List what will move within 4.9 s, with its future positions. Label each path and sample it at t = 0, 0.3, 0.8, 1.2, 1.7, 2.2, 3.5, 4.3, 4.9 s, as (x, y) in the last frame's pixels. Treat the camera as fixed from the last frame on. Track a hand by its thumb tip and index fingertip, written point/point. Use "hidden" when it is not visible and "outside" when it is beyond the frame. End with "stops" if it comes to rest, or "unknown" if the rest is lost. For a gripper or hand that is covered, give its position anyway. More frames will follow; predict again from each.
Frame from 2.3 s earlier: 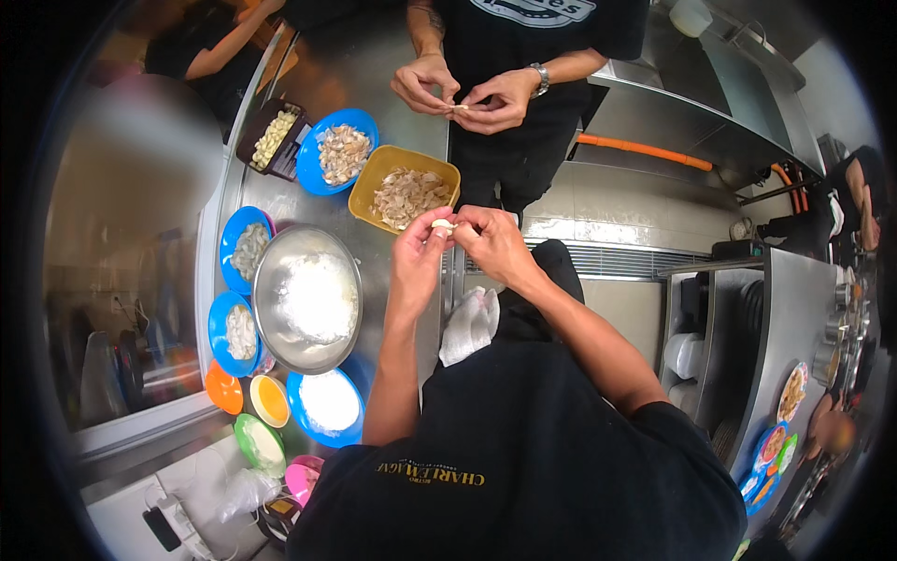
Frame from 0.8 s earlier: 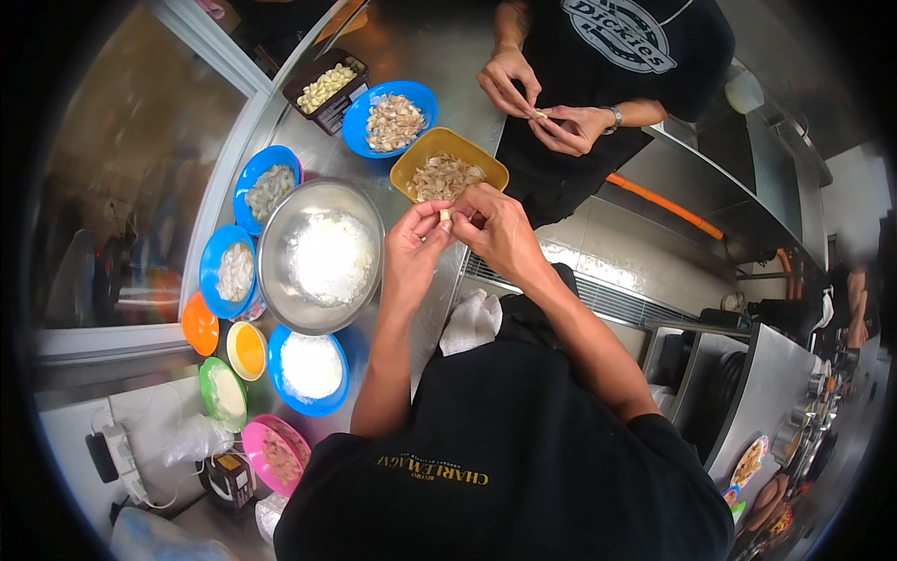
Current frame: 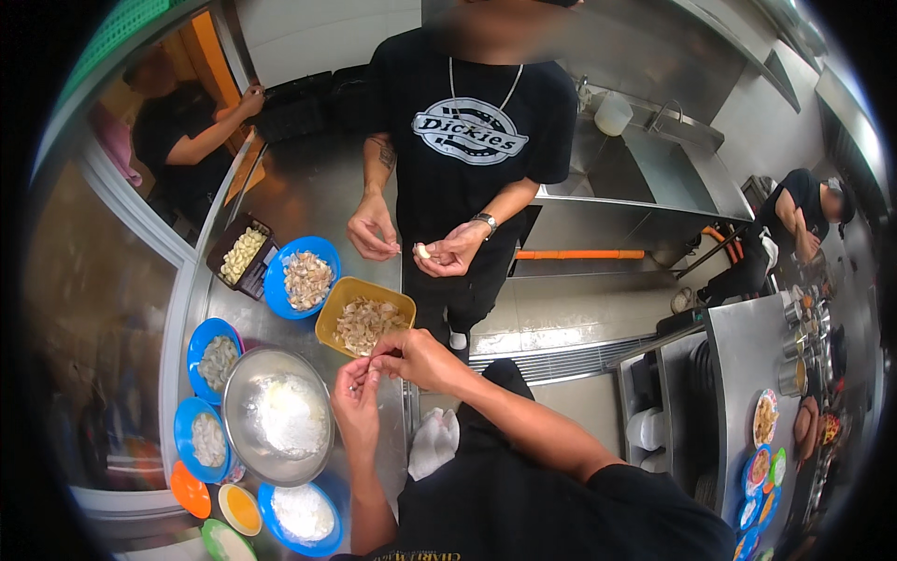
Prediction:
garlic clove: (373, 363) (383, 365) (391, 365) (389, 362) (387, 359) (347, 366) (424, 378) (431, 371) (436, 364)
left hand: (375, 372)/(368, 360) (384, 377)/(376, 365) (392, 376)/(386, 357) (400, 376)/(399, 360) (389, 366)/(383, 352) (344, 368)/(343, 358) (416, 385)/(410, 378) (416, 376)/(410, 366) (422, 368)/(414, 358)
right hand: (378, 363)/(380, 359) (394, 369)/(395, 363) (401, 367)/(401, 364) (409, 365)/(413, 358) (411, 355)/(416, 354) (379, 330)/(379, 324) (430, 373)/(426, 373) (434, 368)/(423, 366) (441, 367)/(428, 360)

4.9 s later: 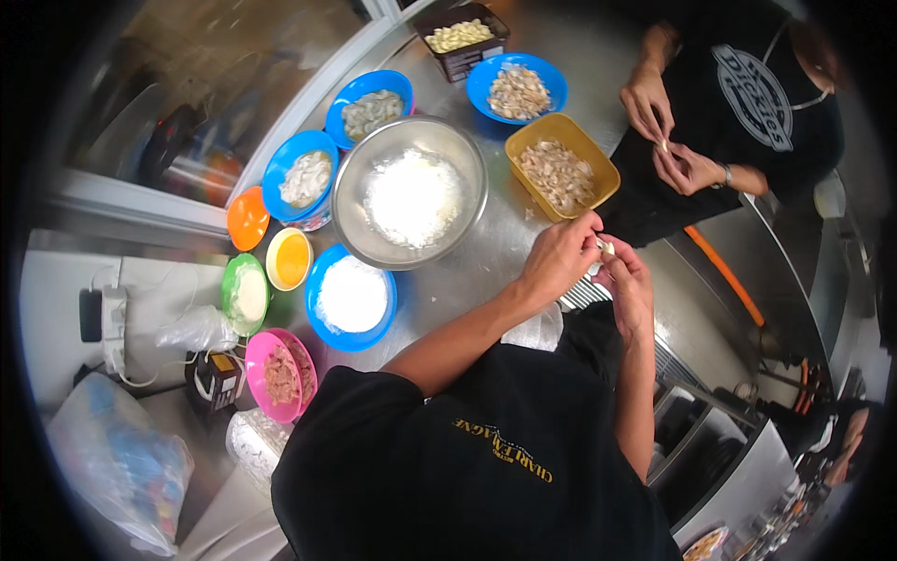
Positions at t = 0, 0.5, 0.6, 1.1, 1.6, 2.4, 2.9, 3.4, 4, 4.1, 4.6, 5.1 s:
garlic clove: (607, 248) (606, 239) (605, 239) (614, 241) (630, 247) stops
left hand: (594, 241)/(594, 228) (557, 184)/(559, 178) (551, 172)/(551, 167) (603, 232)/(611, 218) (617, 247)/(621, 239) (617, 248)/(614, 244) (623, 251)/(627, 235) stops
right hand: (607, 255)/(599, 239) (608, 241)/(596, 229) (606, 242)/(595, 228) (611, 250)/(613, 233) (643, 248)/(621, 250) (645, 247)/(619, 254) (641, 252)/(626, 249) (640, 263)/(630, 252) (634, 258)/(628, 250) (633, 258)/(629, 251) (624, 255)/(620, 251) (635, 256)/(626, 255)

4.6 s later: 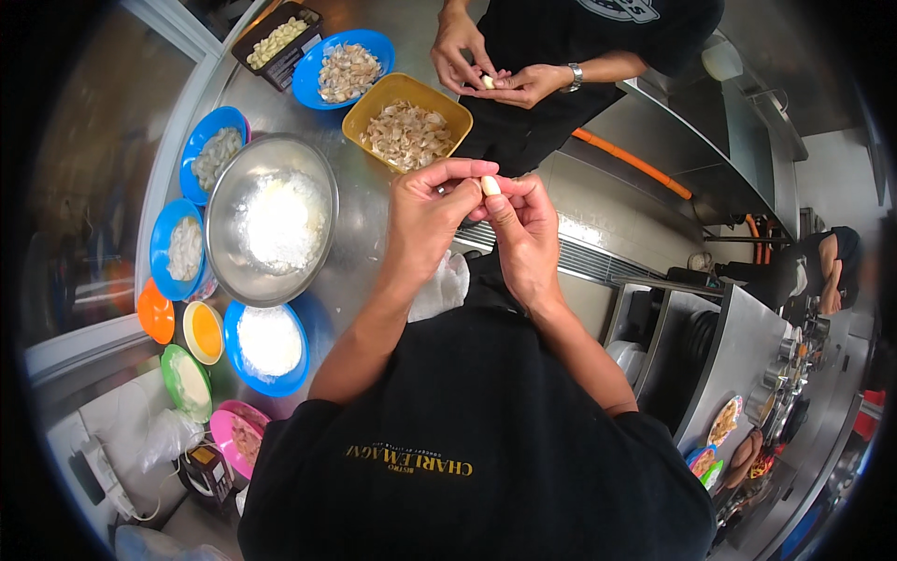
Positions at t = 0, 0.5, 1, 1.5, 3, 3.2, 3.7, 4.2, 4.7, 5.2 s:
garlic clove: (491, 185) (496, 185) (521, 183) (521, 196) (529, 210) (528, 204) (510, 192) stops
left hand: (480, 182)/(492, 169) (485, 187)/(492, 166) (504, 197)/(500, 177) (511, 207)/(516, 183) (519, 218)/(534, 194) (523, 210)/(531, 182) (503, 191)/(516, 174) (504, 197)/(508, 169) stops
right hand: (492, 195)/(488, 191) (503, 192)/(495, 194) (542, 190)/(525, 190) (545, 191)/(522, 213) (544, 218)/(552, 215) (541, 214)/(548, 211) (546, 206)/(549, 206) (527, 204)/(529, 199) stops

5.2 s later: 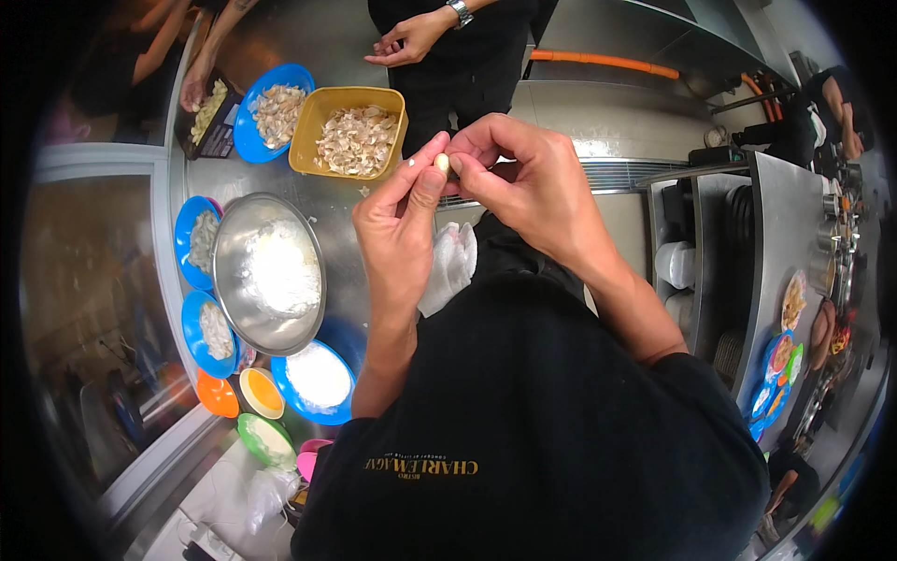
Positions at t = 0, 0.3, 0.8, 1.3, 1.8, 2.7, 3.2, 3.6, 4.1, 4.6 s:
garlic clove: (442, 163) (443, 163) (434, 164) (429, 162) (421, 157) (432, 160) (434, 158) (438, 159) (439, 165) (429, 159)
left hand: (437, 164)/(438, 136) (439, 164)/(440, 139) (429, 162)/(432, 140) (424, 162)/(425, 140) (417, 159)/(418, 134) (436, 170)/(428, 161) (439, 166)/(432, 158) (442, 168)/(435, 161) (439, 168)/(436, 160) (422, 166)/(427, 151)

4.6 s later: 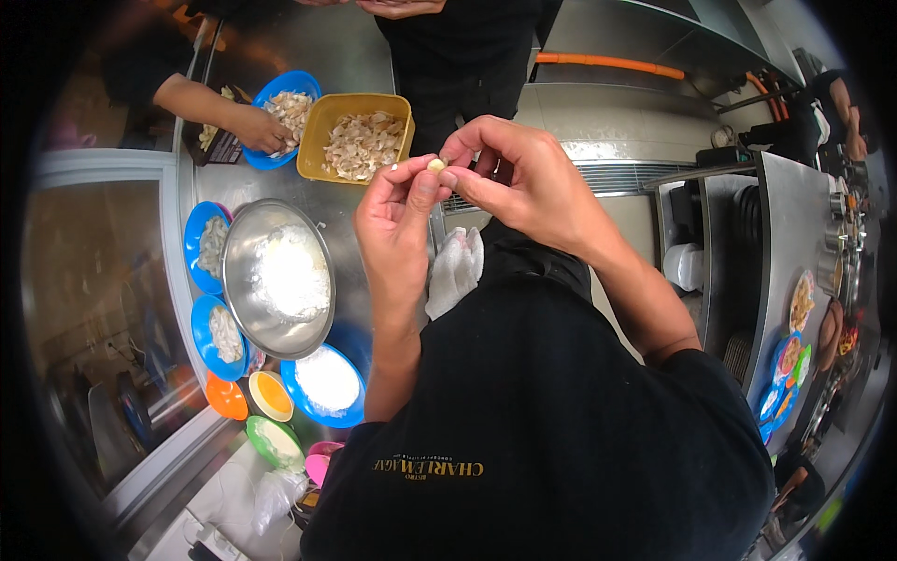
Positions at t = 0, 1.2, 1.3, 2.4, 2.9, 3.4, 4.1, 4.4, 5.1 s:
garlic clove: (436, 165) (442, 173) (443, 173) (437, 155) (432, 159) (404, 157) (411, 166) (406, 161) (413, 167)
left hand: (429, 172)/(433, 158) (420, 172)/(440, 155) (420, 171)/(438, 154) (436, 164)/(433, 148) (434, 167)/(425, 152) (398, 166)/(397, 151) (408, 170)/(408, 153) (397, 168)/(406, 152) (399, 174)/(402, 158)
right hand: (456, 172)/(462, 164) (468, 170)/(474, 165) (469, 172)/(474, 166) (452, 154)/(460, 152) (450, 156)/(462, 149) (429, 159)/(431, 143) (432, 164)/(439, 160) (426, 158)/(434, 151) (434, 167)/(436, 158)

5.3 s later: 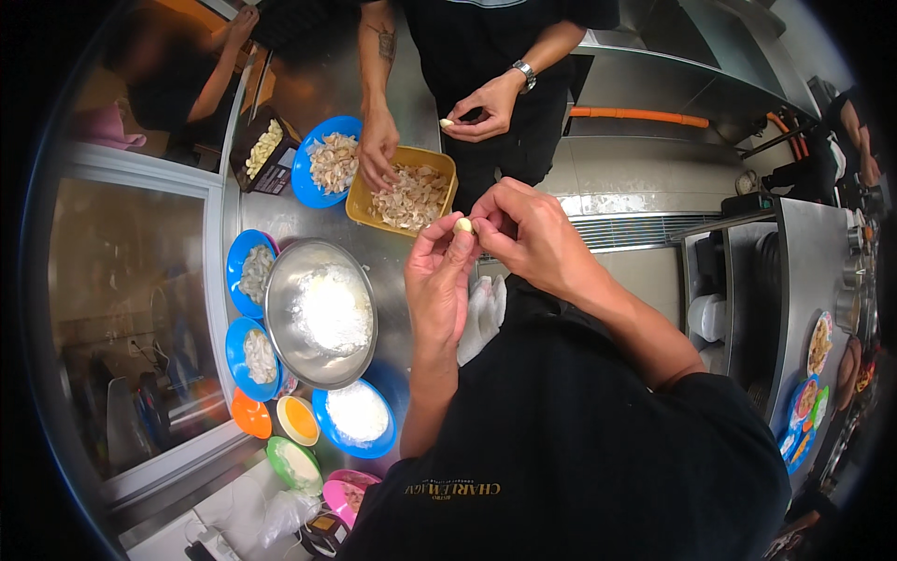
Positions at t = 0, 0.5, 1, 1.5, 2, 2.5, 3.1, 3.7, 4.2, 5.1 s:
left hand: (459, 234)/(456, 215) (448, 227)/(465, 211) (451, 229)/(458, 210) (455, 229)/(449, 211) (457, 231)/(451, 216) (458, 232)/(452, 219) (462, 231)/(458, 217) (447, 231)/(455, 210) (453, 229)/(458, 210) (268, 162)/(272, 163)
right hand: (480, 228)/(487, 219) (477, 219)/(485, 218) (479, 219)/(486, 218) (476, 230)/(471, 215) (470, 229)/(473, 220) (474, 229)/(476, 217) (477, 230)/(482, 216) (483, 225)/(489, 219) (478, 235)/(472, 219) (419, 199)/(417, 198)

